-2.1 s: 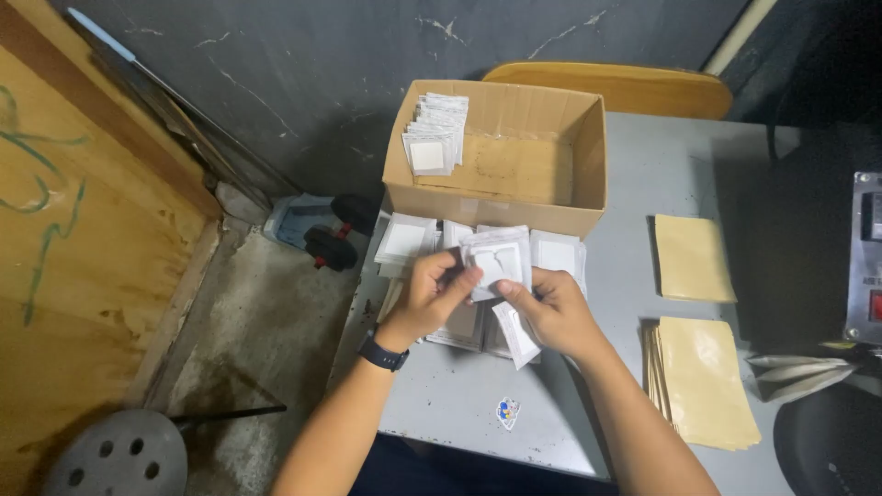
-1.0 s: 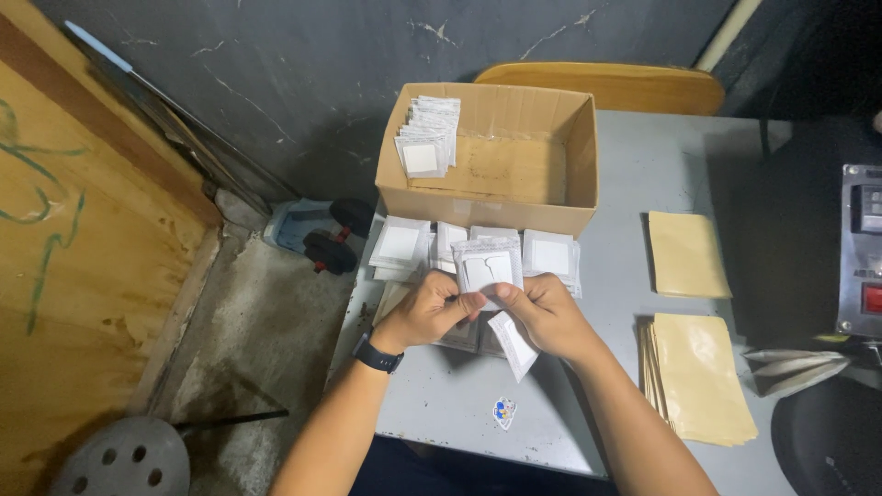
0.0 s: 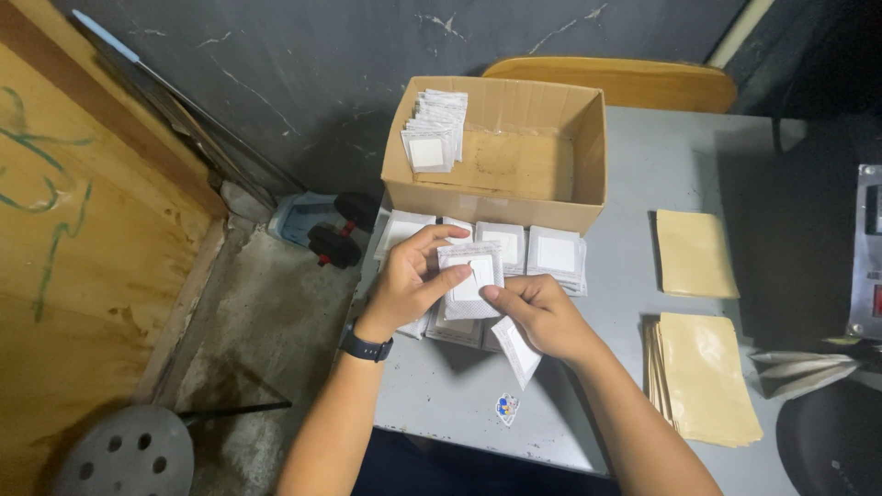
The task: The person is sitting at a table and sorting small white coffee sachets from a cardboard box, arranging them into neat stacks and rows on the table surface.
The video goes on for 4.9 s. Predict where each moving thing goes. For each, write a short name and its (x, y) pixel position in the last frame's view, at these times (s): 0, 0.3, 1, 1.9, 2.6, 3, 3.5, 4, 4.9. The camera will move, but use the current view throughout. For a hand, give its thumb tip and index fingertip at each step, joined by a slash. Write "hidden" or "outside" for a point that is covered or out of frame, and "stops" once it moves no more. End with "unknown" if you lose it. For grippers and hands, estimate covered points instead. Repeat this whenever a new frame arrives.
white sachet bunch: (470, 278) (453, 274) (458, 313) stops
thin white sachet bunch: (515, 350) (532, 319) (531, 299) (501, 257) (523, 285) (516, 324) (504, 332) (507, 322) (512, 327)
white sachet bunch: (427, 150) (427, 150) (427, 150) (427, 150) (427, 150) (427, 150) (427, 150) (435, 149) (478, 176)
left hand: (471, 269)/(469, 233) (453, 262)/(451, 238) (484, 314)/(468, 285) (496, 283)/(481, 262) (485, 273)/(474, 251) (474, 263)/(466, 247) (478, 261)/(473, 252) (425, 152)/(429, 129) (467, 169)/(478, 147)
right hand: (493, 288)/(503, 325) (525, 259)/(513, 284) (529, 249)/(526, 278) (480, 274)/(488, 266) (528, 284)/(526, 260) (515, 318)/(534, 299) (507, 375)/(514, 349) (480, 349)/(506, 320) (503, 275)/(518, 274)

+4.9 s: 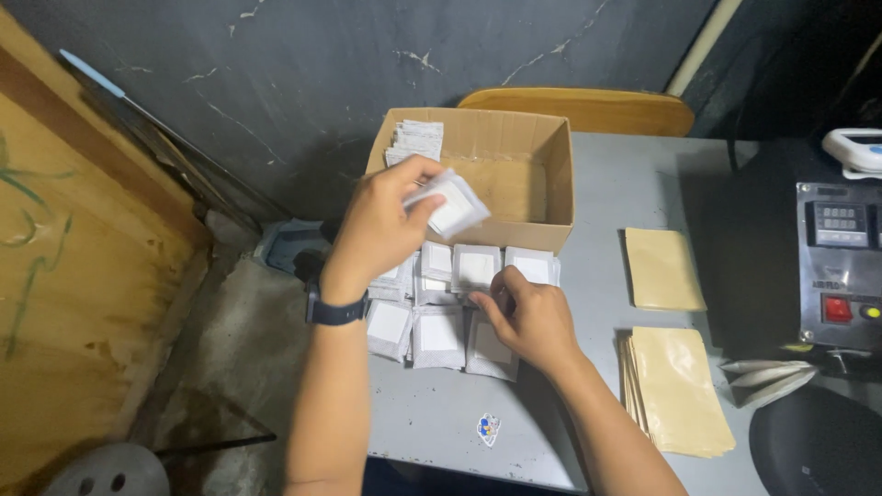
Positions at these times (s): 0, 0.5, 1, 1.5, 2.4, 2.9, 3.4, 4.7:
white sachet bunch: (448, 204) (470, 241) (493, 258) (496, 273) (388, 322) (386, 335) stops
white sachet bunch: hidden (407, 176) (407, 176) (407, 176) (407, 176) (407, 176) (413, 176) (458, 301)
left hand: (439, 198)/(448, 176) (466, 232)/(481, 218) (485, 251)/(498, 237) (493, 247)/(500, 246) (364, 339)/(377, 341) (403, 355)/(390, 324) (387, 172)/(405, 167) (447, 328)/(441, 308)
right hand: (481, 296)/(495, 295) (488, 291)/(504, 291) (490, 294)/(505, 294) (502, 290)/(509, 289) (492, 287)/(498, 275) (495, 287)/(502, 276) (490, 282)/(496, 279) (454, 325)/(457, 322)

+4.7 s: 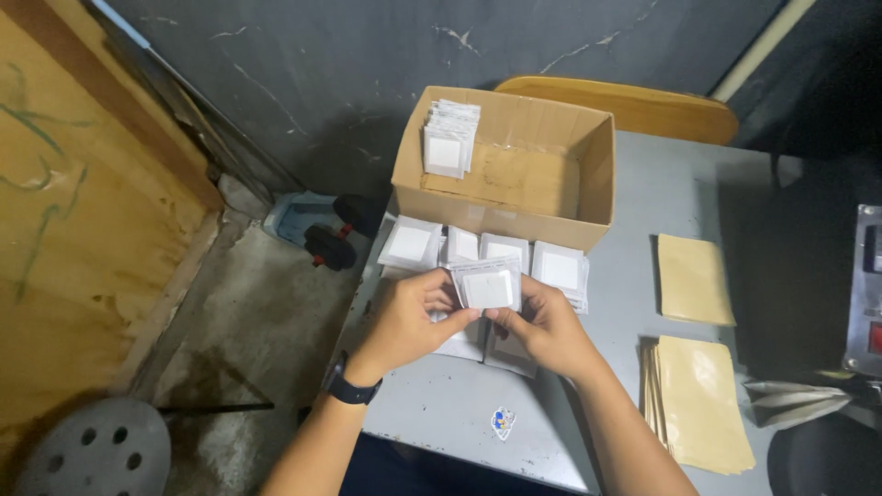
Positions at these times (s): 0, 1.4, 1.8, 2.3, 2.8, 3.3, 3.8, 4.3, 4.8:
white sachet bunch: (488, 287) (463, 322) stops
white sachet bunch: (444, 153) (444, 153) (447, 154) (489, 164) (514, 253) (526, 317) (514, 339) stops
white sachet bunch: hidden hidden hidden hidden (456, 150) (456, 150) (456, 150) (454, 157) (452, 172)
left hand: (478, 313)/(473, 292) (441, 158)/(442, 151) (438, 147)/(442, 144) (476, 146)/(474, 126) (503, 276)/(500, 235) (510, 317)/(520, 324) (465, 171)/(464, 171) (439, 152)/(450, 130) (445, 189)/(444, 158)
right hand: (483, 311)/(485, 308) (511, 283)/(515, 270) (509, 283)/(515, 274) (518, 276)/(539, 240) (516, 298)/(520, 268) (579, 266)/(568, 244) (574, 261)/(568, 247) (554, 263)/(551, 252) (552, 265)/(547, 259)

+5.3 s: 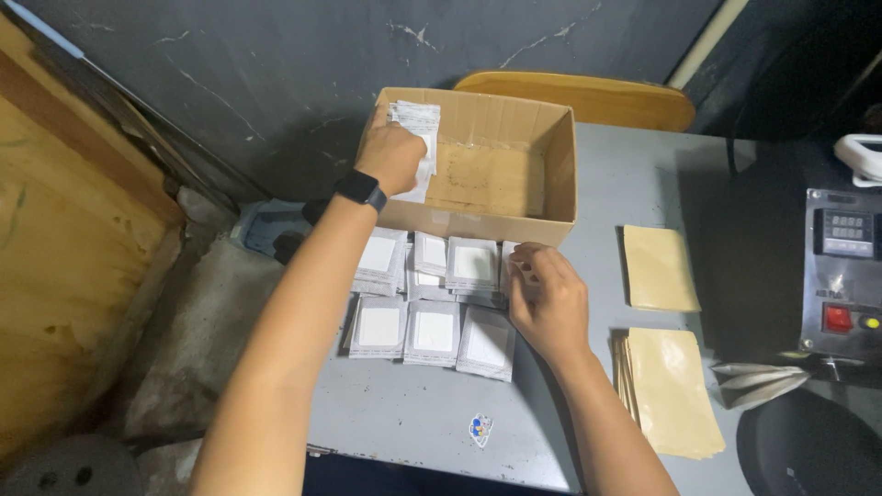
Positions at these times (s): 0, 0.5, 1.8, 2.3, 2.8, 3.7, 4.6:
white sachet bunch: (416, 171) (478, 268) (499, 282) (466, 265) (366, 297) (381, 327) (384, 328)
left hand: (407, 182)/(414, 160) (482, 288)/(497, 245) (487, 272)/(448, 309) (465, 252)/(436, 284) (375, 302)/(356, 259) (364, 305)/(338, 309) (358, 301)/(340, 305)
right hand: (517, 269)/(512, 261) (492, 289)/(496, 277) (522, 269)/(508, 290) (488, 280)/(495, 319) (489, 282)/(497, 304) (496, 279)/(505, 295) (503, 275)/(513, 290)

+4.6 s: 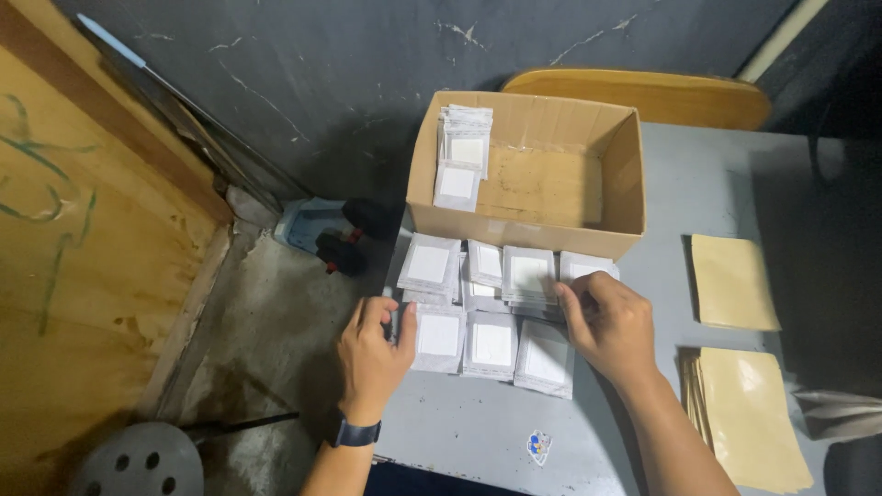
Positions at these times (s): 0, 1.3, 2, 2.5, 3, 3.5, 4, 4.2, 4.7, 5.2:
white sachet bunch: (456, 186) (456, 186) (456, 186) (456, 186) (455, 180) (540, 251) (540, 287) (530, 282) (504, 310) (521, 279)
left hand: (412, 309)/(394, 313) (411, 313)/(396, 315) (416, 312)/(408, 311) (477, 168)/(462, 165) (466, 160)/(459, 153) (530, 250)/(537, 230) (543, 283)/(537, 267) (533, 280)/(530, 256) (497, 271)/(504, 253) (522, 318)/(517, 285)
right hand: (562, 286)/(572, 301) (567, 287)/(579, 282) (562, 287)/(575, 283) (560, 283)/(572, 278) (563, 281)/(570, 276) (552, 283)/(556, 269) (531, 303)/(539, 305) (537, 299)/(543, 276) (518, 325)/(515, 283) (533, 308)/(551, 262)

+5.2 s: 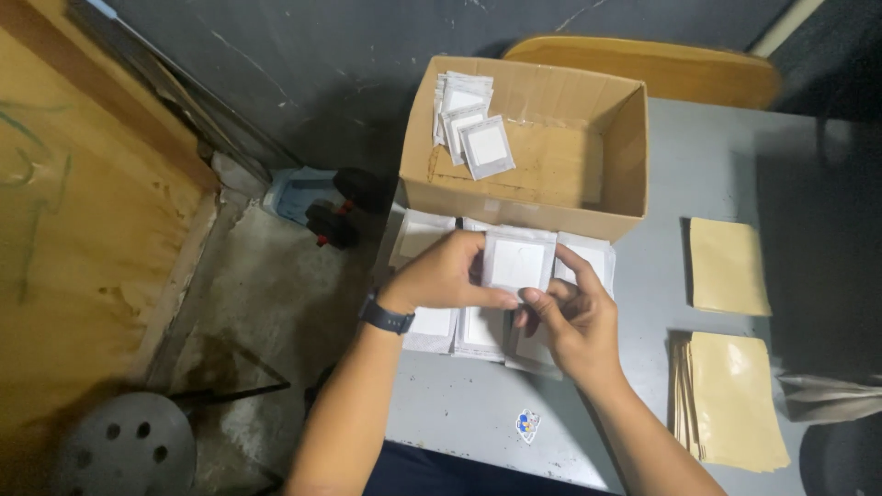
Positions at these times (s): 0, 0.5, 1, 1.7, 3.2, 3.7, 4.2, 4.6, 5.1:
white sachet bunch: (518, 265) (502, 285) (481, 314) stops
white sachet bunch: (487, 146) (487, 146) (487, 146) (480, 145) (551, 321) (534, 328) (519, 327) stops
left hand: (518, 305)/(513, 271) (505, 298)/(512, 268) (445, 214)/(448, 200) (394, 179)/(398, 187) (536, 259)/(527, 278) (496, 220)/(487, 240) (434, 191)/(436, 215) (429, 186)/(423, 208) (432, 187)/(422, 209)
right hand: (528, 294)/(549, 247) (516, 306)/(538, 248) (492, 328)/(497, 314) (482, 133)/(514, 117) (553, 332)/(578, 304) (535, 332)/(562, 299) (559, 314)/(575, 319) (467, 133)/(488, 124) (462, 140)/(480, 127)

